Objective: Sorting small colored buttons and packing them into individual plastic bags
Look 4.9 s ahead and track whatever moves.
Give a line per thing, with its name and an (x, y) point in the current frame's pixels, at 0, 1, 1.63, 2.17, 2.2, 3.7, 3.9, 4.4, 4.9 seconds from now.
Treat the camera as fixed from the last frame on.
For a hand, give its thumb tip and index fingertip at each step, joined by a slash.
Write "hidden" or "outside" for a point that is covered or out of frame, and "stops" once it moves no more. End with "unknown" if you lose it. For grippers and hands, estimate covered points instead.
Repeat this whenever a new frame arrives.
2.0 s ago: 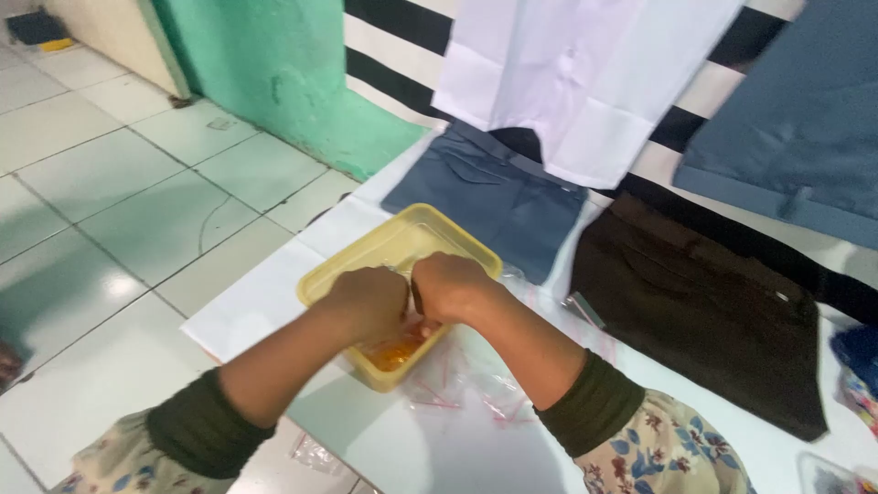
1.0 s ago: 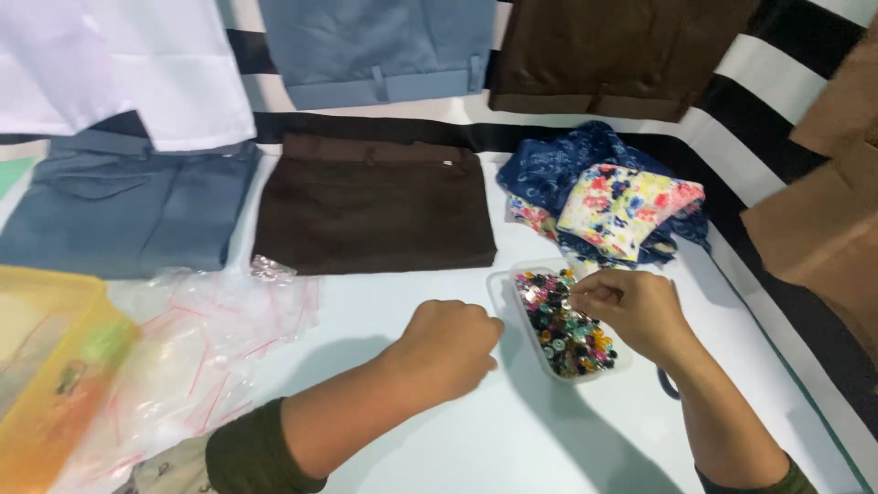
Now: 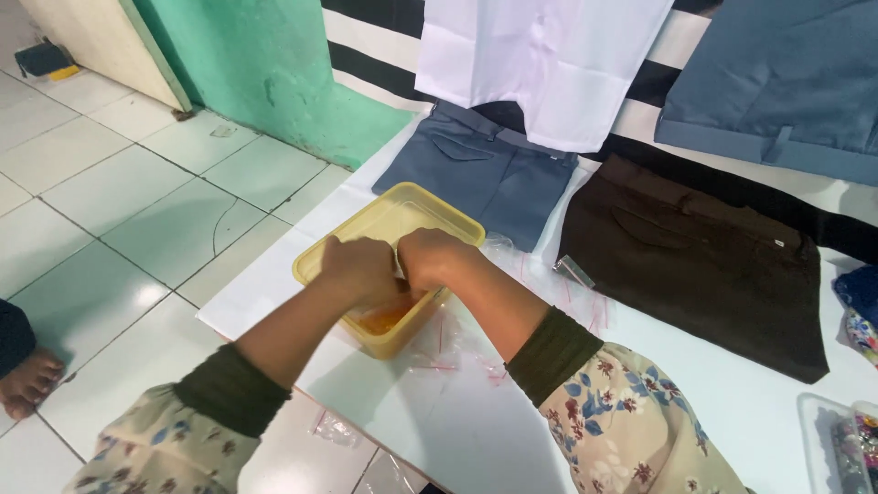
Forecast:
left hand: (400, 293)/(390, 287) (384, 274)/(378, 271) outside outside outside outside outside outside outside
right hand: (416, 301)/(422, 281) (424, 278)/(416, 264) outside outside outside outside outside outside outside

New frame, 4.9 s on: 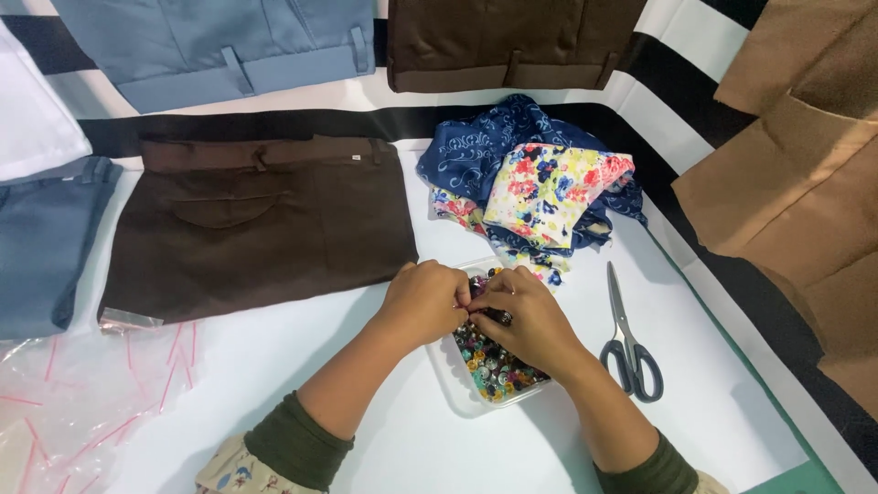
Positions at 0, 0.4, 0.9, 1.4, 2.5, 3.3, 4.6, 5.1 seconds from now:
pink button: hidden hidden (363, 338) (313, 366) stops
pink button: hidden hidden hidden hidden hidden hidden (425, 295) (349, 330)
left hand: (459, 310)/(464, 309) (468, 297)/(471, 294) (364, 350)/(361, 330) (308, 375)/(314, 370) (454, 308)/(456, 296) (453, 307)/(459, 293) (423, 305)/(416, 303) (351, 342)/(344, 337)
right hand: (475, 317)/(471, 309) (479, 310)/(475, 297) (423, 341)/(428, 348) (327, 372)/(323, 372) (473, 300)/(467, 281) (468, 306)/(461, 289) (452, 296)/(442, 287) (452, 298)/(445, 290)

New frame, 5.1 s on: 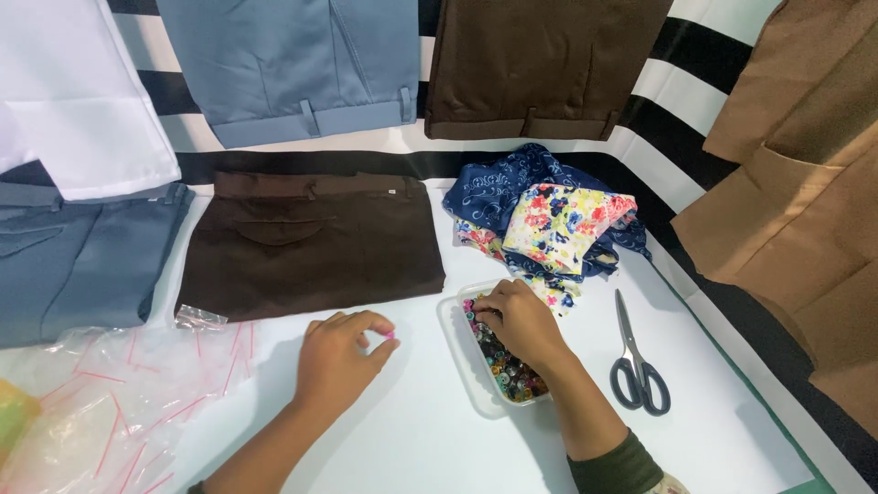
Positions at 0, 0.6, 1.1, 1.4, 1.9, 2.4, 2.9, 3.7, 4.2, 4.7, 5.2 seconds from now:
pink button: (391, 335) (351, 375) (363, 380) (364, 379) (373, 371) (358, 374) stops
pink button: hidden hidden hidden hidden hidden hidden hidden hidden (522, 326) (459, 337) (344, 372)
left hand: (394, 344)/(389, 339) (353, 382)/(356, 374) (361, 387)/(365, 376) (365, 382)/(368, 364) (369, 368)/(375, 351) (508, 376)/(510, 371) (504, 346)/(512, 340) (508, 328)/(519, 316) (524, 341)/(524, 320) (462, 347)/(463, 333) (351, 380)/(348, 368)
right hand: (480, 313)/(473, 306) (446, 321)/(443, 317) (376, 382)/(372, 384) (377, 382)/(372, 360) (391, 365)/(383, 340) (556, 368)/(544, 355) (530, 361)/(525, 345) (533, 324)/(529, 311) (527, 328)/(528, 313) (513, 373)/(504, 360) (519, 377)/(510, 378)

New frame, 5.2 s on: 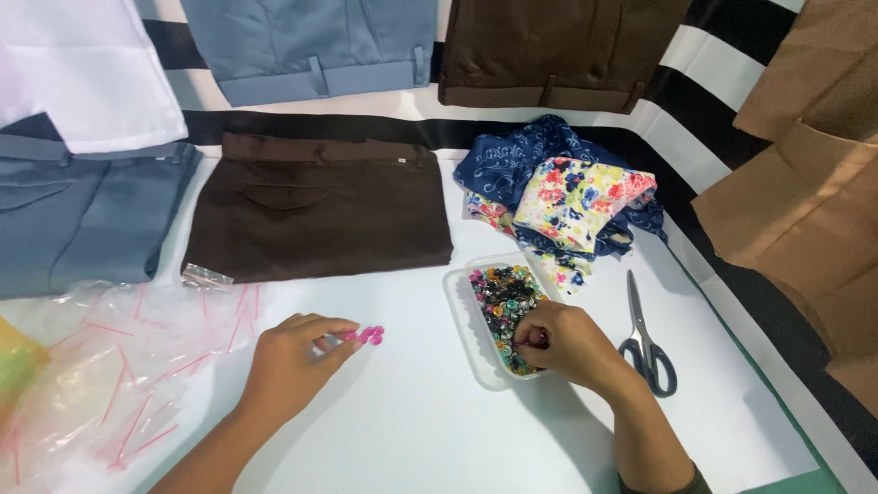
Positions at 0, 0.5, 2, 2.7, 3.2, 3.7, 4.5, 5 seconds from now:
pink button: (351, 336) (358, 357) stops
left hand: (358, 344)/(355, 332) (358, 366)/(367, 349) (474, 291)/(470, 280) (489, 284)/(471, 279) (479, 294)/(471, 289) (474, 286)/(470, 283) (475, 280)/(484, 279) (480, 285)/(481, 278)
right hand: (527, 351)/(518, 351) (456, 358)/(458, 356) (493, 277)/(487, 271) (492, 286)/(488, 279) (512, 277)/(504, 274) (501, 283)/(496, 278) (509, 289)/(509, 286) (507, 289)/(504, 284)

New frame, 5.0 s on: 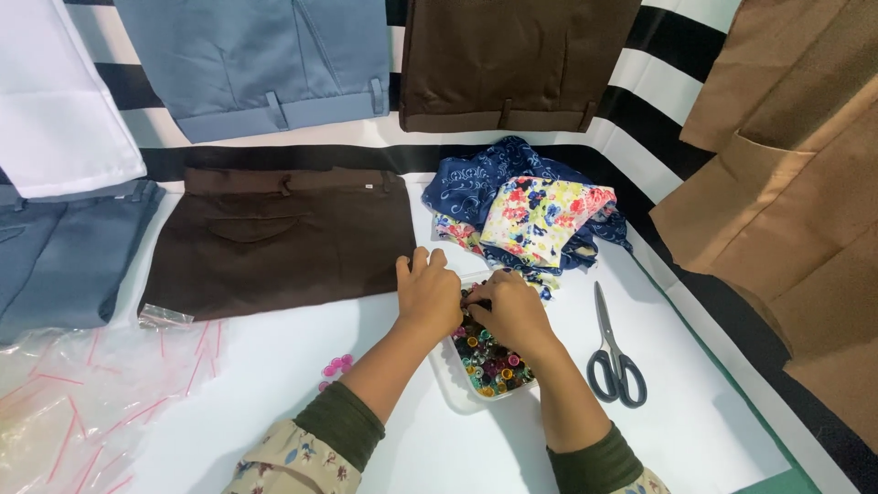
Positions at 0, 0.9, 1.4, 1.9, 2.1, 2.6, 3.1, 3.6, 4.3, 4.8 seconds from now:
pink button: hidden hidden hidden hidden hidden hidden (442, 293) (405, 306) (312, 397) (321, 399)
left hand: (447, 306)/(449, 299) (462, 301)/(446, 294) (452, 308)/(449, 302) (454, 303)/(458, 294) (452, 302)/(454, 295) (454, 298)/(461, 288) (441, 298)/(444, 288) (404, 321)/(404, 308) (320, 407)/(316, 396) (304, 395)/(292, 370)
right hand: (474, 308)/(472, 304) (473, 307)/(470, 298) (479, 301)/(477, 295) (466, 303)/(466, 298) (465, 304)/(466, 298) (467, 308)/(465, 300) (471, 296)/(465, 293) (458, 303)/(455, 298) (341, 390)/(339, 382) (319, 394)/(324, 381)

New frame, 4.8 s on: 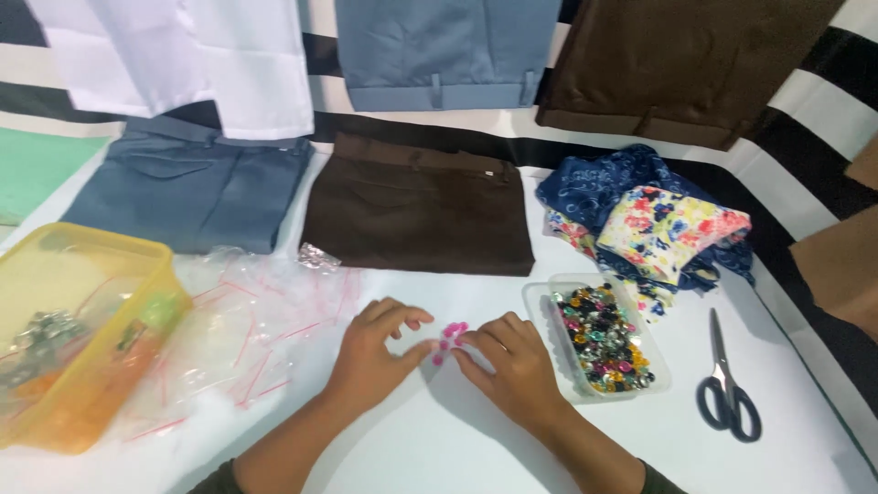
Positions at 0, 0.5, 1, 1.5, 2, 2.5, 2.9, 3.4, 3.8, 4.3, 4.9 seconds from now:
pink button: (438, 360) (438, 360) (438, 360) (438, 360) (438, 360) (438, 360) (438, 360) (438, 360) (438, 360) (429, 332) (416, 291)
small clear zip bag: hidden (314, 294) (320, 276) (384, 287) (401, 293) (389, 300) (393, 302) (386, 306) (378, 294) (380, 294) (392, 306)
left hand: (435, 347)/(432, 323) (309, 308)/(304, 282) (309, 278)/(312, 278) (390, 295)/(376, 273) (406, 294)/(406, 292) (401, 294)/(391, 296) (415, 313)/(396, 304) (424, 314)/(412, 284) (404, 291)/(388, 272) (406, 294)/(390, 275) (423, 313)/(409, 286)
right hand: (454, 348)/(463, 337) (332, 320)/(326, 314) (326, 285)/(322, 240) (415, 286)/(403, 274) (416, 296)/(401, 275) (405, 290)/(399, 287) (398, 302)/(398, 296) (405, 306)/(406, 299) (445, 339)/(439, 345) (445, 350)/(437, 353) (422, 303)/(416, 294)

